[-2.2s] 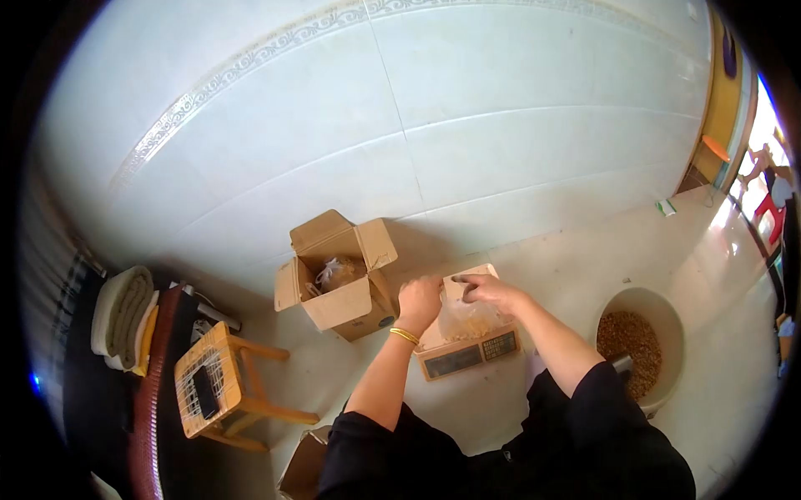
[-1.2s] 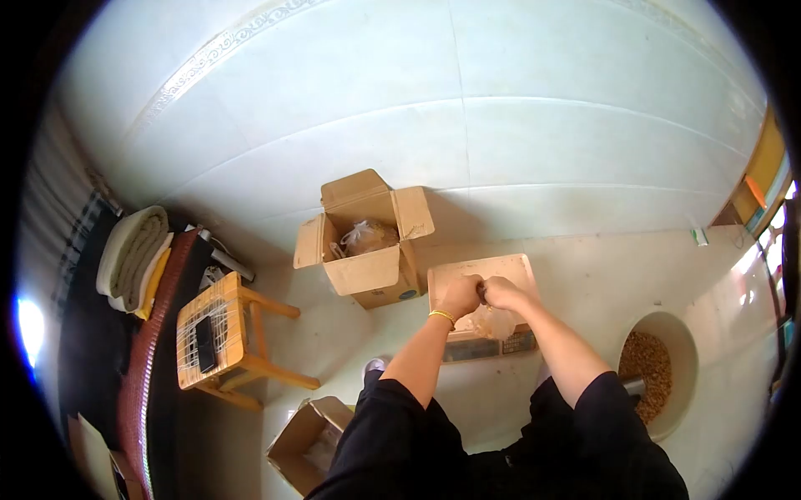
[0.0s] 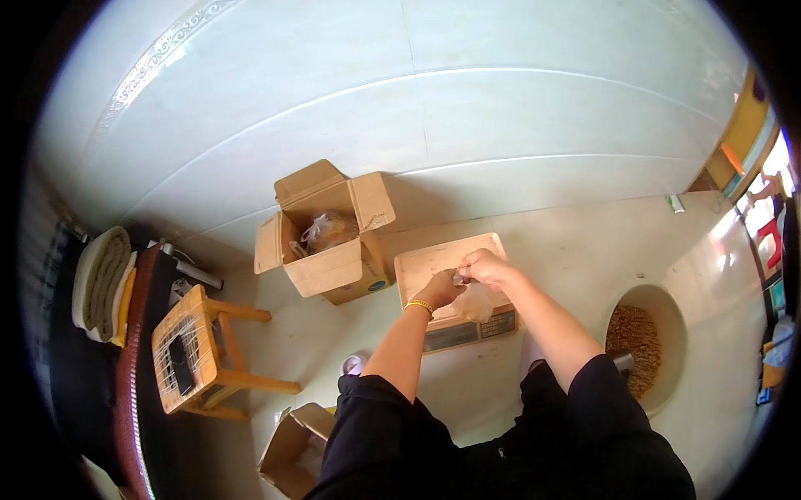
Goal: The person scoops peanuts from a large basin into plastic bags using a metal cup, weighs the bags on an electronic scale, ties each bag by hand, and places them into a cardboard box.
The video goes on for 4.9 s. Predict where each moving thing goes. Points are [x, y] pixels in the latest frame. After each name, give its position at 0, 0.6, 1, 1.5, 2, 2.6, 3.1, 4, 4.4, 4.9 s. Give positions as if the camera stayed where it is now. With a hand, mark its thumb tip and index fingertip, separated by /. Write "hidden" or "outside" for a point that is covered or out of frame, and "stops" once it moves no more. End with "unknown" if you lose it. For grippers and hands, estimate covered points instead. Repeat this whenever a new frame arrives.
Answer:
clear plastic bag of peanuts: [476, 302] [456, 298] [458, 287] [457, 287] [453, 290] [459, 283] [458, 279] [456, 284] [454, 276] [375, 204]
left hand: [462, 282]/[462, 275] [452, 254]/[456, 264] [452, 252]/[457, 260] [417, 293]/[421, 293] [452, 263]/[450, 261] [458, 282]/[460, 279] [456, 278]/[453, 279] [441, 287]/[440, 281] [459, 292]/[458, 284] [345, 176]/[341, 171]
right hand: [459, 271]/[457, 274] [463, 261]/[462, 258] [467, 260]/[461, 255] [499, 294]/[498, 294] [448, 281]/[447, 278] [458, 274]/[457, 278] [462, 279]/[457, 271] [467, 282]/[469, 273] [482, 279]/[484, 271] [464, 279]/[462, 274]

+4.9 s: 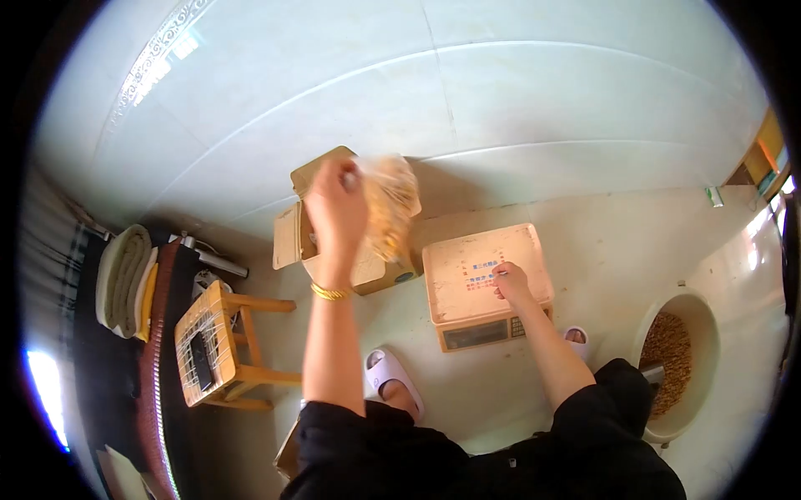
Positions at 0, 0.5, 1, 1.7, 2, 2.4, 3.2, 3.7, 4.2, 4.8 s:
clear plastic bag of peanuts: [389, 206] [359, 222] [361, 220] [350, 225] stops
clear plastic bag with yellow logo: hidden hidden hidden hidden hidden hidden hidden hidden [247, 463] [378, 320]
left hand: [354, 173]/[349, 167] [345, 225]/[345, 224] [356, 217]/[358, 215] [274, 350]/[269, 335] [314, 478]/[316, 480] [358, 447]/[355, 447] [359, 423]/[354, 424] [330, 444]/[327, 447] [217, 463]/[224, 449] [448, 331]/[446, 330]
right hand: [496, 277]/[494, 271] [491, 287]/[491, 284] [483, 300]/[482, 300] [479, 296]/[478, 293] [519, 298]/[514, 294] [509, 361]/[508, 349] unknown

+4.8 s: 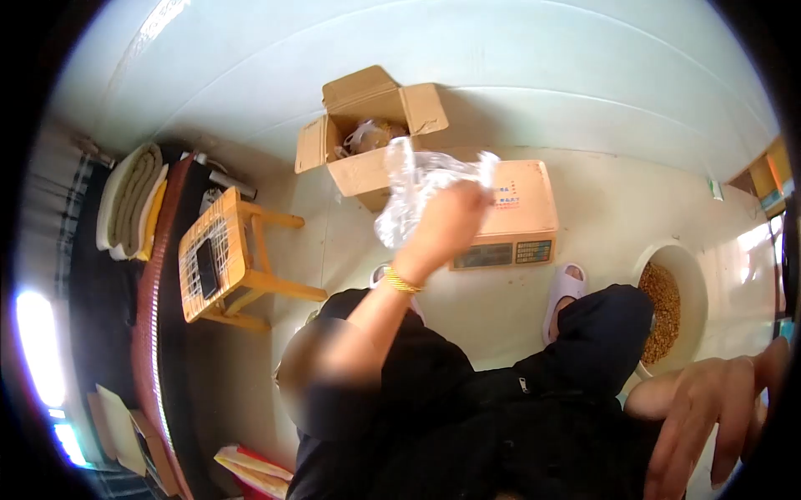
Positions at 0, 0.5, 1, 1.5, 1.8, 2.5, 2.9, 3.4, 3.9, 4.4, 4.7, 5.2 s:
clear plastic bag with yellow logo: [421, 187] [501, 251] [503, 239] [502, 231] [510, 225] [513, 232] [507, 234] [506, 242] [522, 251] [527, 263] [528, 254] [530, 247]
metal cup with handle: [646, 321] [646, 321] [646, 321] [646, 321] [646, 321] [646, 321] [646, 321] [646, 321] [646, 321] [646, 318] [658, 309] [639, 308]
left hand: [484, 200]/[480, 204] [527, 268]/[525, 260] [525, 270]/[527, 266] [513, 270]/[515, 261] [476, 222]/[451, 194] [469, 202]/[475, 187] [475, 208]/[487, 194] [478, 203]/[491, 190] [482, 204]/[488, 196] [486, 207]/[494, 197] [489, 208]/[496, 199] [500, 205]/[502, 190]

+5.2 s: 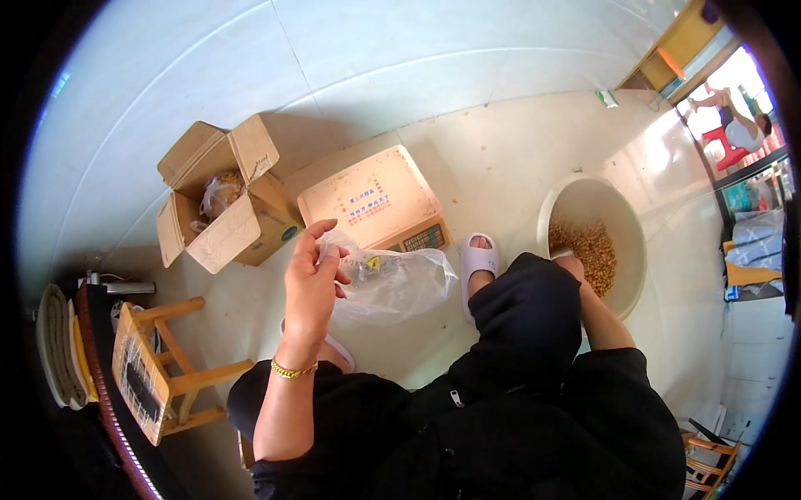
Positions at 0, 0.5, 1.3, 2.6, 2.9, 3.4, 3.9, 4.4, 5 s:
clear plastic bag with yellow logo: [389, 279] [405, 274] [403, 232] [355, 210] stops
metal cup with handle: [562, 256] [568, 255] [510, 143] [373, 181] [361, 188] [364, 181] [362, 179] [371, 174] [368, 174]
left hand: [334, 249]/[334, 226] [342, 240]/[348, 225] [339, 185]/[344, 172] [315, 207]/[318, 195] [313, 209]/[315, 198] [317, 211]/[317, 200] [322, 212]/[323, 201] [323, 210]/[323, 202] [328, 208]/[327, 199]
right hand: [551, 265]/[557, 267] [590, 249]/[586, 263] [545, 138]/[543, 148] [367, 201]/[377, 198] [361, 212]/[372, 208] [369, 209]/[378, 203] [367, 204]/[377, 201] stops

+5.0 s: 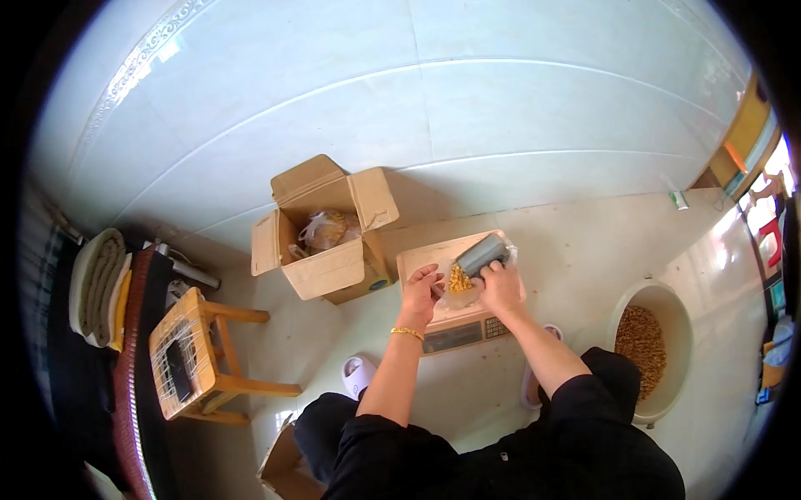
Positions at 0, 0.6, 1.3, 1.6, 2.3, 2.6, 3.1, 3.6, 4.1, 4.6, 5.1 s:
metal cup with handle: [482, 255] [500, 230] [646, 334] [618, 342] [668, 349] [664, 277] [456, 262] [472, 258] [466, 252] [466, 253] [470, 258]
left hand: [435, 275]/[435, 266] [433, 274]/[434, 266] [430, 274]/[431, 267] [433, 275]/[434, 267] [433, 274]/[433, 260] [429, 271]/[431, 259] [426, 266]/[427, 252] [421, 276]/[422, 263] stops
right hand: [476, 280]/[484, 277] [520, 217]/[529, 232] [651, 338]/[656, 338] [605, 355]/[610, 353] [686, 355]/[682, 360] [692, 286]/[687, 289] [475, 253]/[478, 261] [469, 269]/[478, 267] [469, 272]/[474, 268] [469, 277]/[474, 272] [486, 247]/[489, 257]

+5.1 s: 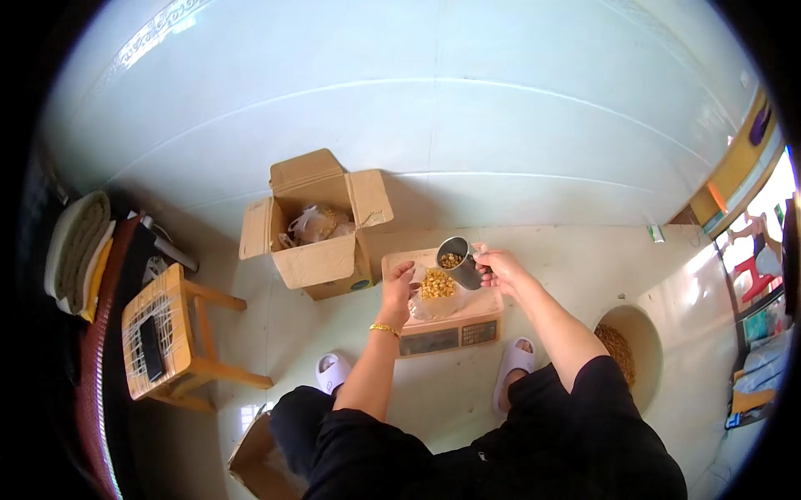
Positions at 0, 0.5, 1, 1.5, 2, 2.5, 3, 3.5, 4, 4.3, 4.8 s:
metal cup with handle: [459, 262] [478, 249] [472, 242] [466, 247] [462, 246] [462, 246] [465, 246] [466, 244] [469, 243] [472, 243] [499, 244]
left hand: [413, 271]/[414, 263] [479, 342]/[480, 330] [480, 409]/[474, 410] [472, 405]/[466, 404] [468, 406]/[460, 406] [464, 407]/[463, 402] [464, 405]/[459, 404] [464, 405]/[459, 405] [465, 405]/[459, 406] [465, 405]/[458, 406] [463, 398]/[459, 398]
right hand: [476, 254]/[477, 264] [477, 255]/[482, 255] [471, 260]/[476, 258] [468, 265]/[472, 260] [463, 266]/[466, 261] [463, 266]/[468, 259] [465, 264]/[469, 259] [466, 262]/[471, 258] [470, 262]/[474, 258] [472, 260]/[476, 256] [530, 234]/[531, 243]

